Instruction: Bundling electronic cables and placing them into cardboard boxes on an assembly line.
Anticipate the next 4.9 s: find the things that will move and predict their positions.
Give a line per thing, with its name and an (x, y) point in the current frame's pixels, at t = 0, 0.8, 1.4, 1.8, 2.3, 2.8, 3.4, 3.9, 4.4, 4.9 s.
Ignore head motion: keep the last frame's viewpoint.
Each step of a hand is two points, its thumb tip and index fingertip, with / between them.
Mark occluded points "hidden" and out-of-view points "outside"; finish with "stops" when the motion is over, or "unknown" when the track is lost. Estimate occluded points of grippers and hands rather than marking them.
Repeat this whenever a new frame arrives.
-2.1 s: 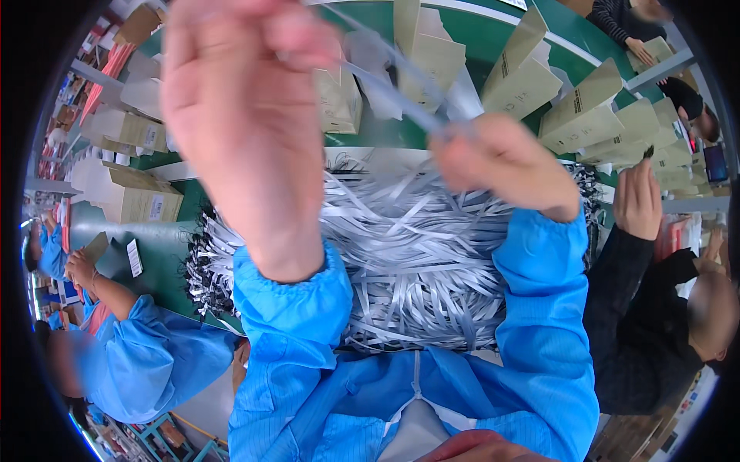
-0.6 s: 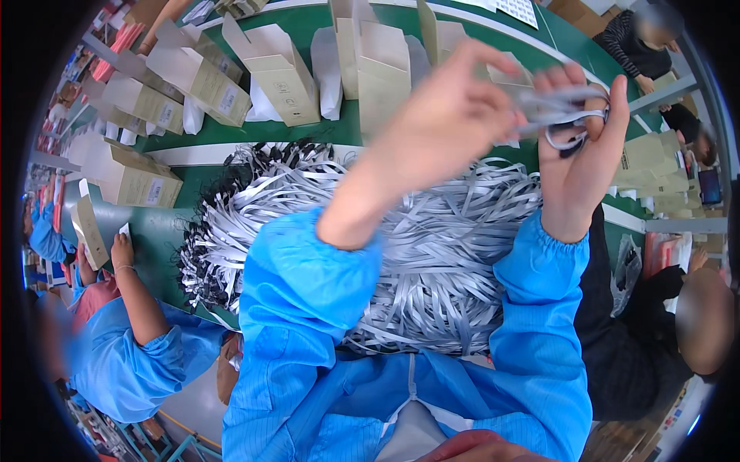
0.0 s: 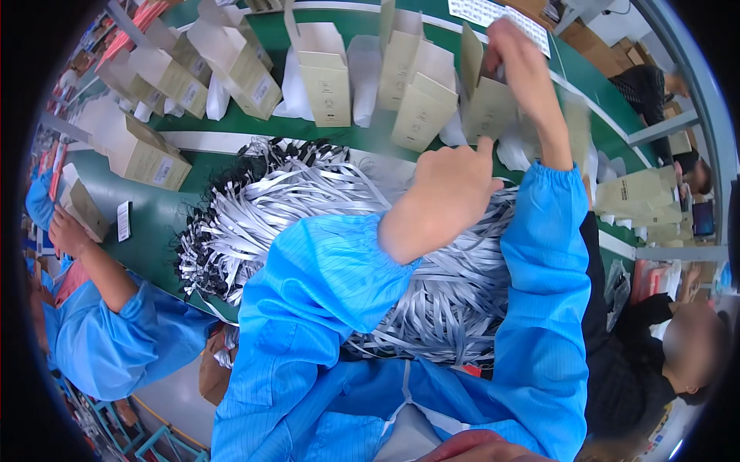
silver lanyard strap: hidden hidden (607, 195) (543, 125) (577, 138) (585, 135) (586, 127) (623, 149) (518, 31) hidden
left hand: (499, 178)/(482, 143) (469, 174)/(474, 171) (556, 188)/(585, 168) (440, 47)/(457, 5) (542, 90)/(515, 130) (561, 119)/(561, 115) (508, 158)/(493, 147) (449, 194)/(444, 189) (487, 182)/(482, 151) (523, 161)/(533, 122)
right hand: (511, 19)/(490, 30) (538, 113)/(537, 103) (562, 234)/(579, 103) (619, 169)/(572, 178) (642, 144)/(650, 125) (618, 131)/(599, 129) (595, 131)/(594, 121) (658, 111)/(645, 128) (518, 15)/(505, 22) (531, 65)/(509, 39)

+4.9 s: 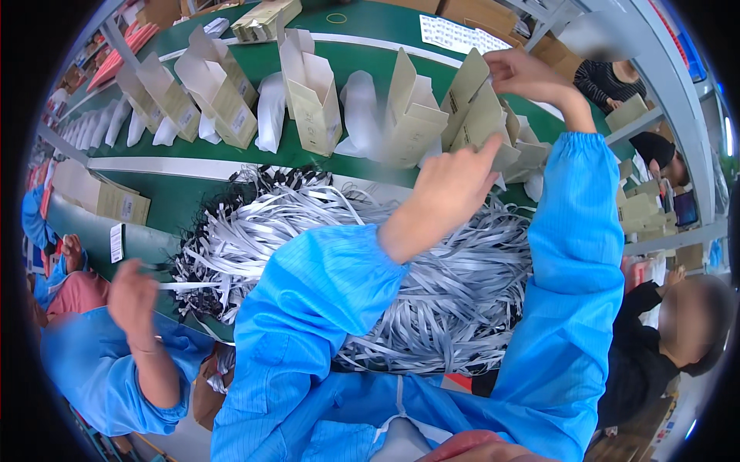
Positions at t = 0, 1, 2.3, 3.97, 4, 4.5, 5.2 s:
left hand: (490, 175)/(496, 138) (479, 222)/(473, 171) (478, 127)/(468, 106) (567, 178)/(597, 125) (562, 182)/(592, 129) (567, 170)/(598, 133) (574, 262)/(571, 236)
right hand: (494, 88)/(474, 66) (507, 203)/(509, 193) (660, 205)/(569, 209) (626, 114)/(604, 126) (612, 106)/(590, 122) (620, 142)/(601, 134) (568, 242)/(565, 238)

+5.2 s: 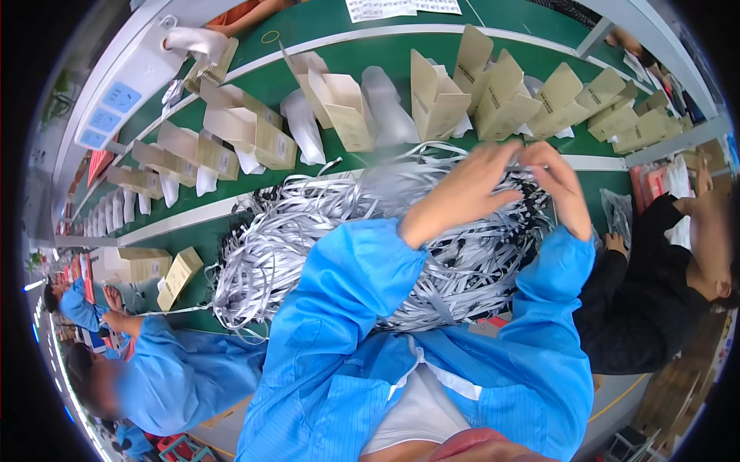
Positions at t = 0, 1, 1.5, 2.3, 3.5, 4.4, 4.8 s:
silver lanyard strap: hidden (415, 156) (426, 117) (522, 76) (362, 133) (387, 126) (365, 145)
left hand: (529, 183)/(519, 161) (452, 192)/(418, 84) (390, 89)/(430, 89) (433, 142)/(421, 147) (225, 135)/(255, 135) (342, 88)/(379, 83) (271, 111)/(297, 137)
right hand: (533, 172)/(532, 170) (433, 170)/(439, 163) (457, 152)/(460, 145) (551, 78)/(547, 64) (448, 141)/(456, 145) (419, 167)/(420, 150) (390, 148)/(408, 159)

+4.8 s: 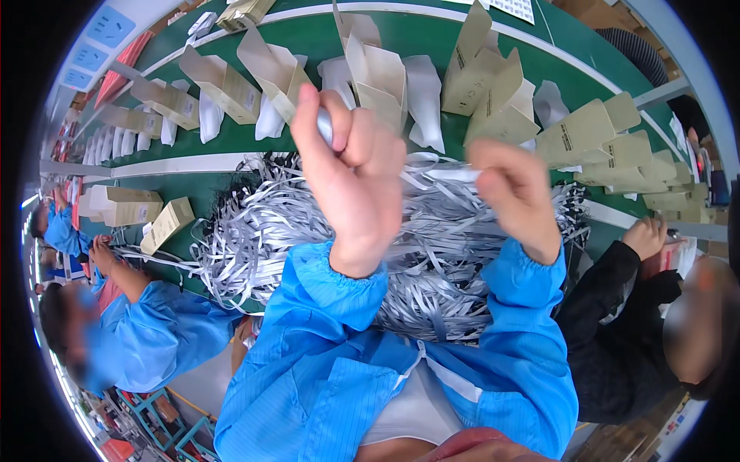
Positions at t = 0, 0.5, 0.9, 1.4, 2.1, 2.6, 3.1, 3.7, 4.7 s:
silver lanyard strap: (428, 173) (491, 114) (575, 141) (532, 44) hidden hidden hidden hidden (595, 97)
silver lanyard strap: hidden hidden hidden hidden hidden (476, 175) (544, 183) (596, 209) (615, 119)
left hand: (309, 92)/(340, 137) (492, 122)/(481, 92) (575, 232)/(582, 128) (404, 149)/(384, 134) (392, 154)/(383, 137) (447, 174)/(449, 164) (388, 175)/(378, 171) (596, 173)/(590, 209) (591, 157)/(600, 112)
right hand: (456, 185)/(466, 193) (468, 115)/(486, 69) (597, 117)/(585, 111) (516, 32)/(514, 25) (534, 46)/(525, 32) (588, 212)/(584, 64) (639, 172)/(593, 137) (558, 233)/(603, 159) (644, 101)/(635, 88)

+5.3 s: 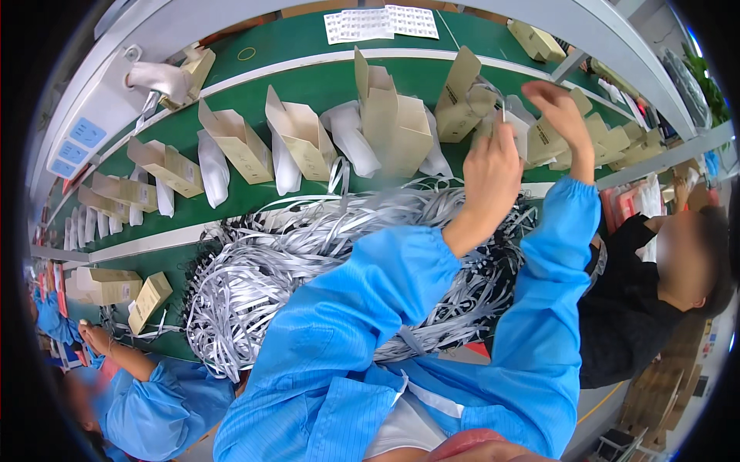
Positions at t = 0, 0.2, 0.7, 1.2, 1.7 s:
silver lanyard strap: (483, 97) (494, 97) (501, 67) hidden hidden
open beige cardboard box: (502, 136) (504, 153) (505, 153) (497, 147) (493, 143)
left hand: (520, 159)/(508, 134) (523, 180)/(515, 153) (521, 184)/(518, 158) (534, 170)/(525, 136) (437, 300)/(426, 283)
right hand: (527, 90)/(526, 87) (507, 114)/(513, 102) (510, 73)/(511, 74) (516, 79)/(515, 77) (457, 198)/(454, 183)

